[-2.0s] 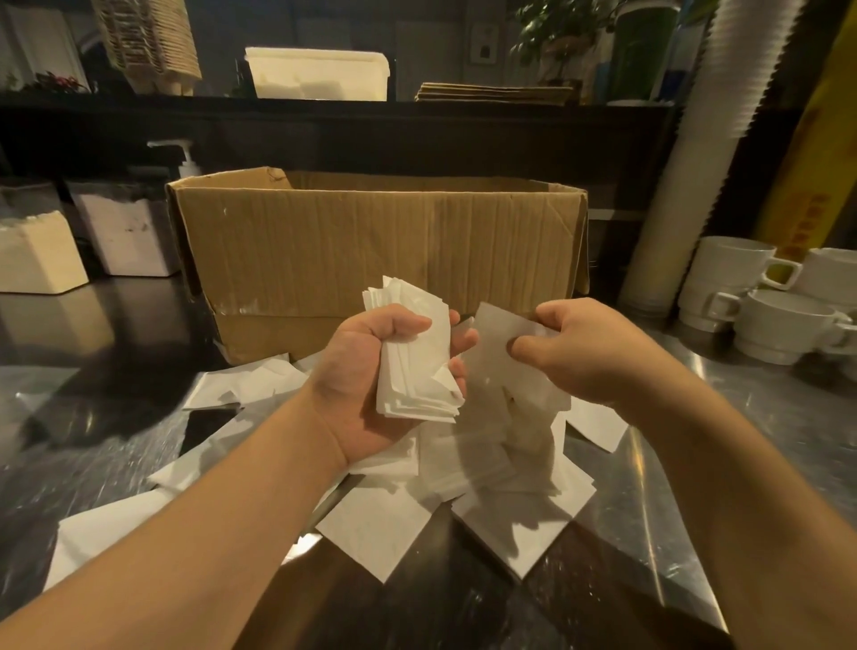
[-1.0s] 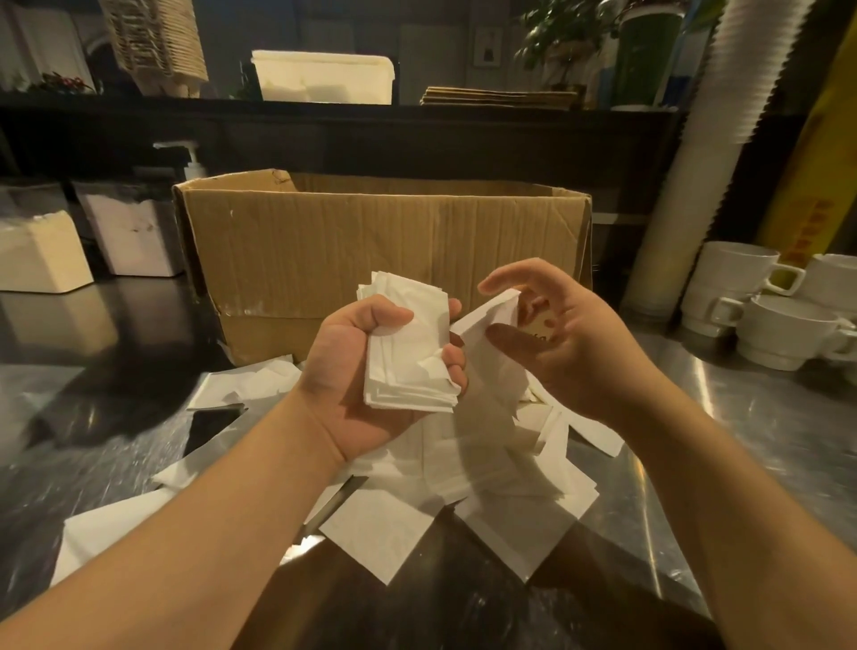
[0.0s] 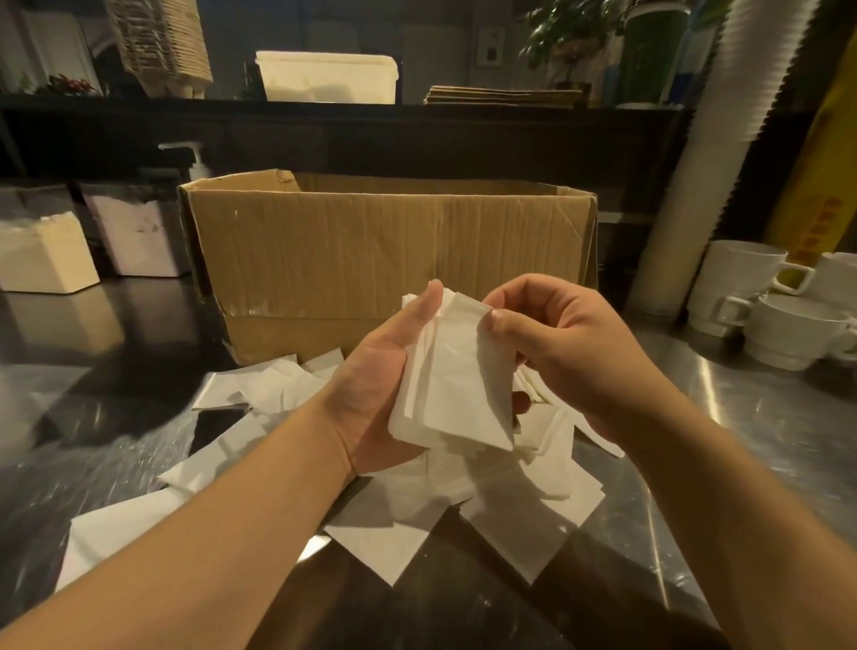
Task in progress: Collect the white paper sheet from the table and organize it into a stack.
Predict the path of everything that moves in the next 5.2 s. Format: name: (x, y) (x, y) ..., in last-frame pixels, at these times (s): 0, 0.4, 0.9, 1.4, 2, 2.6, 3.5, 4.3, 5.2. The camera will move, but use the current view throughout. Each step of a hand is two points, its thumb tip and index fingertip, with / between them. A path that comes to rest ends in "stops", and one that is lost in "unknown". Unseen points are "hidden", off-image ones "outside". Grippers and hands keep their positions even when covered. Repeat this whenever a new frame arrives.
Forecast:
stack of white paper sheets: (431, 375) (443, 370) (408, 345) (404, 347) (399, 344) (434, 373) (407, 345) stops
white paper sheet: hidden hidden (472, 441) (471, 435) (479, 406) (461, 372) hidden hidden hidden
left hand: (452, 290)/(506, 327) (467, 333)/(508, 336) (421, 310)/(454, 311) (417, 311)/(446, 313) (412, 307)/(439, 310) (459, 298)/(511, 334) (413, 292)/(452, 306) (418, 297)/(455, 312) (420, 302)/(450, 313)
right hand: (485, 313)/(482, 314) (478, 308)/(492, 293) (483, 340)/(479, 335) (463, 414)/(445, 393) (473, 375)/(462, 371) (464, 333)/(465, 325) (464, 420)/(456, 393) (465, 452)/(446, 405) (472, 413)/(443, 405)

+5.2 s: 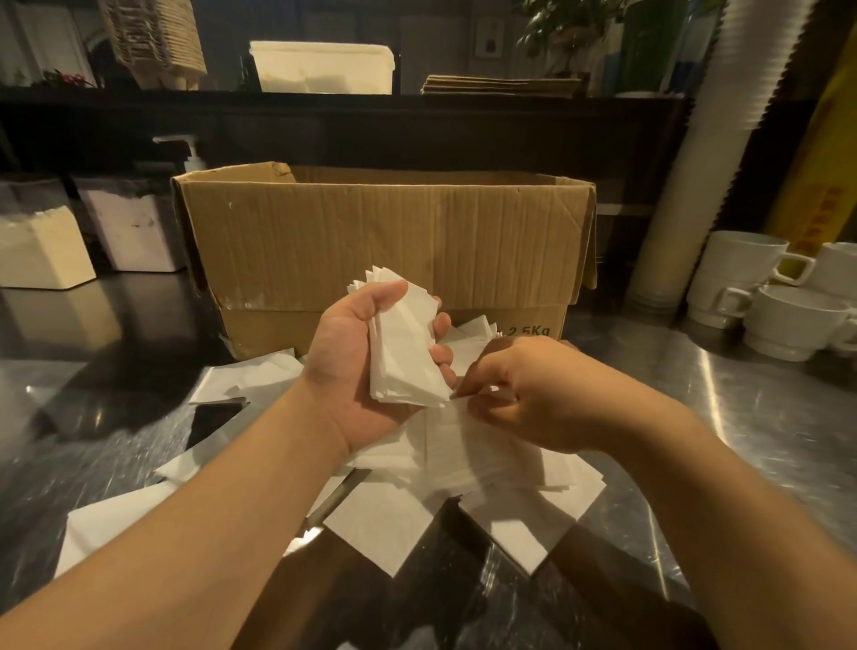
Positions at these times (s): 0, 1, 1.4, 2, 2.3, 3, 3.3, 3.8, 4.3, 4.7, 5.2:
stack of white paper sheets: (406, 342) (423, 367) (433, 371) (415, 358) (432, 414) (749, 476) (730, 473) (719, 470) (693, 464) stops
white paper sheet: (466, 440) (439, 371) hidden hidden hidden hidden hidden hidden hidden hidden hidden
left hand: (416, 293)/(446, 304) (450, 289)/(507, 323) (456, 323)/(496, 329) (444, 312)/(478, 318) (478, 382)/(527, 364) (751, 524)/(710, 410) (753, 559)/(688, 410) (705, 496)/(687, 418) (684, 499)/(672, 418) (693, 516)/(680, 421) (703, 523)/(682, 418)
right hand: (470, 405)/(440, 397) (461, 328)/(453, 318) (455, 312)/(463, 290) (423, 379)/(425, 353) (463, 386)/(442, 301) (783, 504)/(772, 448) (737, 518)/(777, 378) (750, 502)/(781, 384) (765, 485)/(785, 468) (774, 479)/(791, 479) (769, 480)/(774, 470)

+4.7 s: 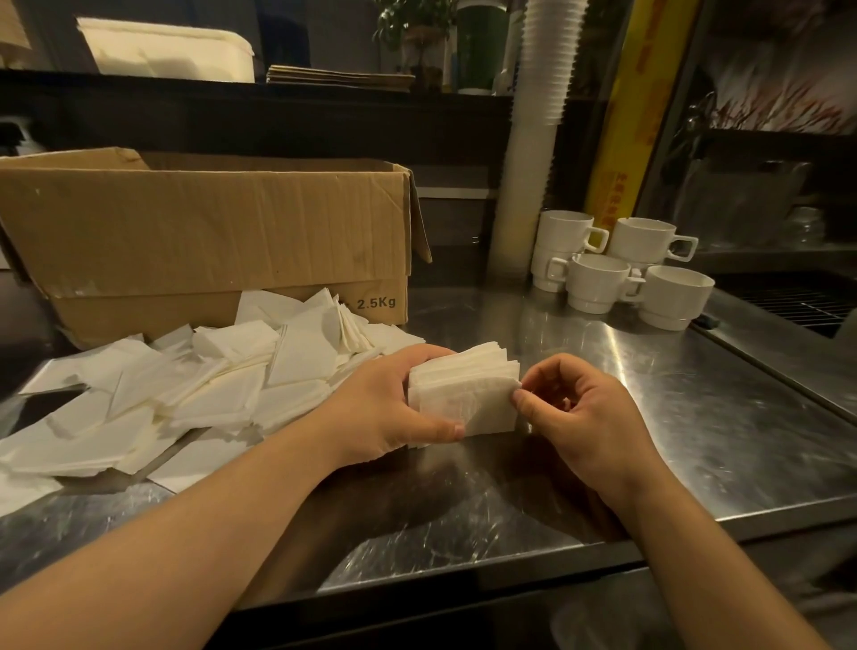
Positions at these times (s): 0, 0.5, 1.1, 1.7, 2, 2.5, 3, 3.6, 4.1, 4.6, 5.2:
stack of white paper sheets: (465, 393) (465, 393) (464, 392) (466, 392) (464, 392) (464, 392) (466, 393) (481, 399) (482, 405) (486, 399) (397, 259)
left hand: (462, 430)/(456, 360) (465, 433)/(459, 357) (463, 431)/(460, 358) (463, 426)/(460, 363) (464, 426)/(459, 363) (464, 428)/(460, 361) (463, 419)/(461, 362) (481, 435)/(480, 367) (471, 418)/(472, 382) (471, 408)/(476, 381) (393, 284)/(387, 274)
right hand: (514, 394)/(522, 392) (512, 395)/(513, 387) (509, 398)/(509, 388) (508, 397)/(522, 384) (508, 399)/(513, 385) (508, 396)/(513, 382) (509, 394)/(520, 355) (492, 423)/(496, 351) (493, 420)/(494, 383) (501, 416)/(496, 381) (402, 238)/(402, 235)

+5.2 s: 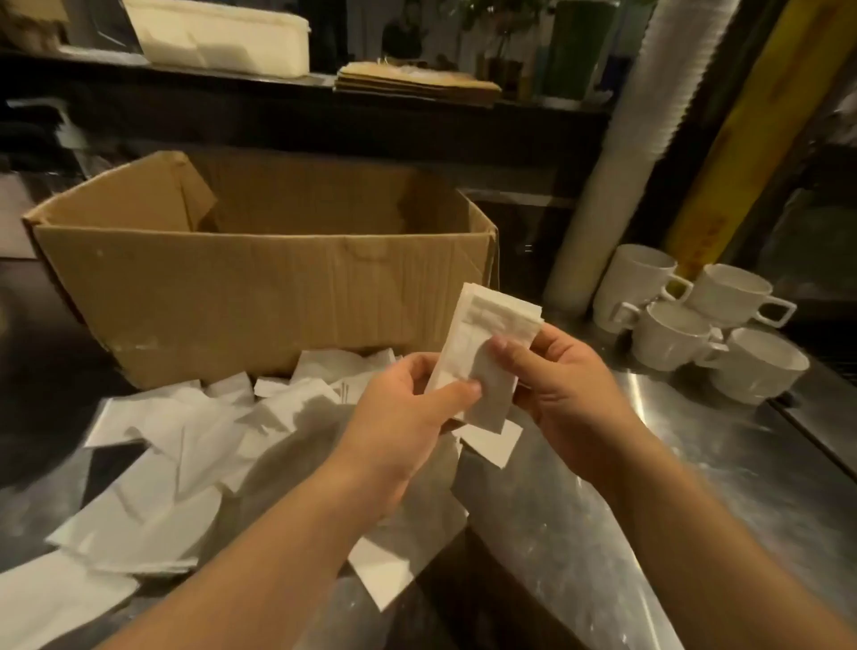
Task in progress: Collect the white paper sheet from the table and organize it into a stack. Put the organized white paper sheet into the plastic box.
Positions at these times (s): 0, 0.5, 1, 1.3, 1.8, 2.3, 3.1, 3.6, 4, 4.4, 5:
stack of white paper sheets: (485, 357) (460, 66) outside outside outside (275, 16) (266, 39) (266, 39) (265, 51) (263, 47) outside
left hand: (478, 384)/(468, 365) (447, 49)/(433, 89) outside outside outside (249, 9)/(249, 7) (249, 34)/(249, 41) (229, 18)/(255, 37) (230, 16)/(249, 40) (244, 22)/(256, 29) outside
right hand: (498, 343)/(491, 324) (463, 5)/(460, 25) outside outside outside (287, 5)/(296, 21) (261, 14)/(267, 27) (261, 20)/(246, 19) (263, 36)/(256, 40) (254, 34)/(262, 45) outside

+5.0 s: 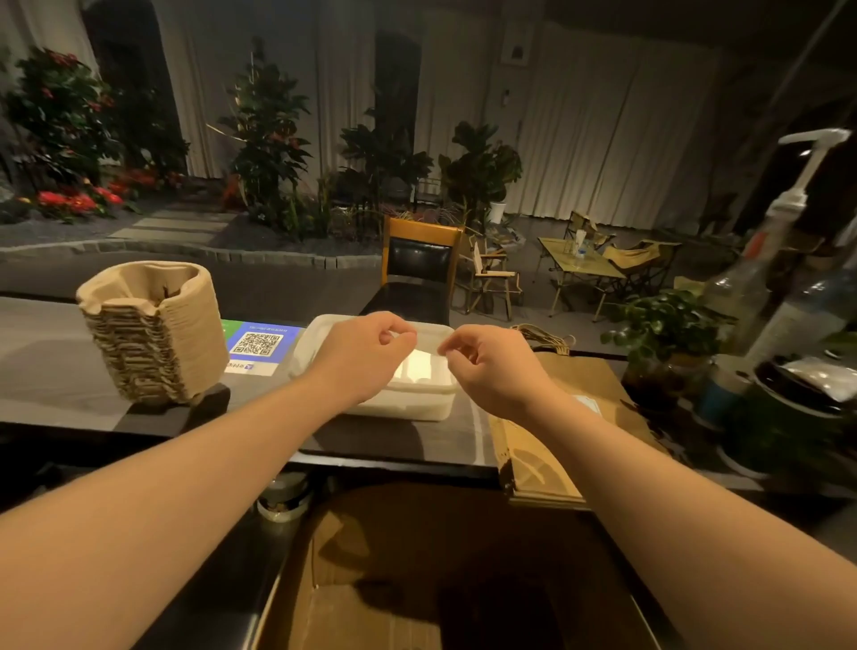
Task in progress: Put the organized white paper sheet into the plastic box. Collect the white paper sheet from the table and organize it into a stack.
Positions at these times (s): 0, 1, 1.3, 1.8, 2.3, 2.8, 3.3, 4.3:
left hand: (411, 327)/(414, 327) outside outside outside outside outside outside outside
right hand: (447, 349)/(435, 347) outside outside outside outside outside outside outside

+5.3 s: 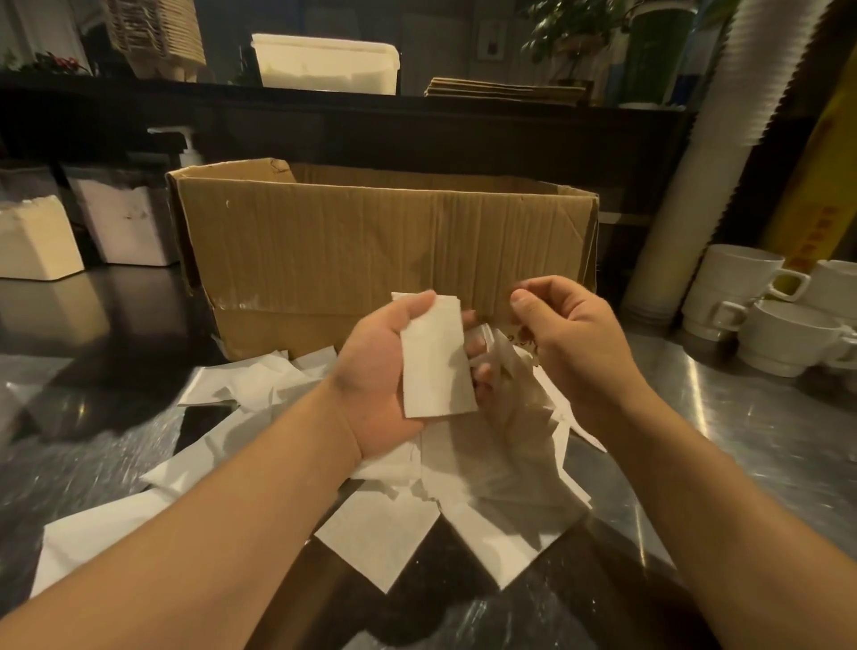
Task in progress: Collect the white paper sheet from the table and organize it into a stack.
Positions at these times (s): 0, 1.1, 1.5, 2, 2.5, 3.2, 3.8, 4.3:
thin stack of white paper sheets: (435, 355) (419, 363) (418, 364) (415, 363) (411, 362) (400, 353) stops
white paper sheet: hidden (481, 357) (488, 351) (511, 324) (478, 384) (472, 399) (464, 421) (463, 431)
left hand: (441, 301)/(485, 324) (430, 313)/(446, 330) (428, 312)/(449, 331) (427, 310)/(446, 329) (428, 311)/(441, 329) (413, 301)/(421, 312) stops
right hand: (519, 294)/(507, 294) (488, 334)/(495, 340) (476, 330)/(500, 345) (523, 296)/(513, 291) (482, 336)/(495, 337) (479, 363)/(473, 351) (460, 378)/(453, 370) (466, 391)/(444, 373)

